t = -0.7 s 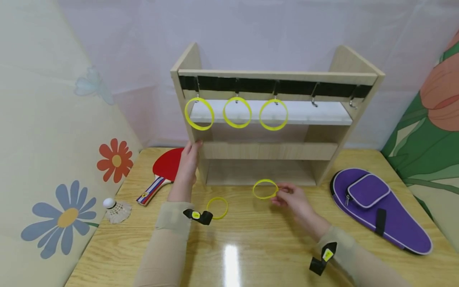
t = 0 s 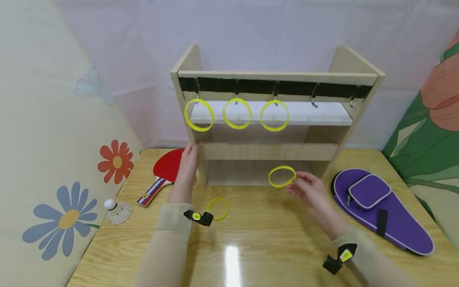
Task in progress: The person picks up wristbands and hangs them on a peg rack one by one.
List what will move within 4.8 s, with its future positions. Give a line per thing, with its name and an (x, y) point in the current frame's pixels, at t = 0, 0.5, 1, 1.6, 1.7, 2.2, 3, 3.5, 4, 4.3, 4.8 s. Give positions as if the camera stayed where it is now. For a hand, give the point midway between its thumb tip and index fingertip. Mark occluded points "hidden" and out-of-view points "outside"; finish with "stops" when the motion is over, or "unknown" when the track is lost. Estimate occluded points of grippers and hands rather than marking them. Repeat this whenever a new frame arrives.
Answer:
yellow wristband: (282, 176) (300, 163) (310, 148) (320, 130) (321, 127) (318, 111) (314, 115) (311, 116) stops
right hand: (277, 178) (294, 165) (304, 152) (313, 134) (314, 131) (312, 118) (306, 121) (302, 123) (300, 125) (297, 132) (279, 154)

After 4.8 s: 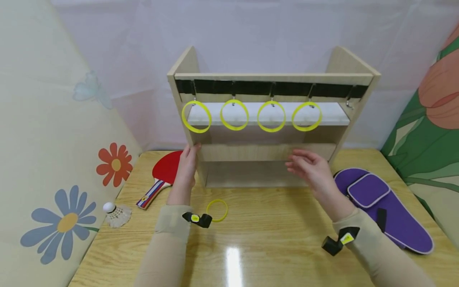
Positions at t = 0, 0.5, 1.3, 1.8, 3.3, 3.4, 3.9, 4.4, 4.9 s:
yellow wristband: (217, 210) (217, 210) (217, 210) (217, 210) (218, 210) (218, 210) (219, 211) (226, 207) (239, 202)
right hand: (277, 154) (255, 176) (231, 203) (222, 202) (211, 205) (212, 206) (215, 205) (222, 201) (234, 197)

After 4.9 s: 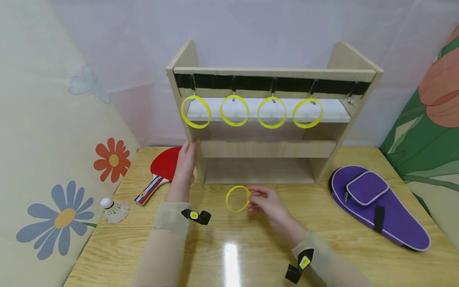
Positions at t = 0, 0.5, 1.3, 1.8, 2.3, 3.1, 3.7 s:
yellow wristband: (238, 199) (263, 185) (301, 163) (325, 143) (340, 122) (348, 114) (348, 115)
right hand: (233, 194) (258, 183) (296, 162) (319, 145) (336, 126) (340, 120) (340, 120)

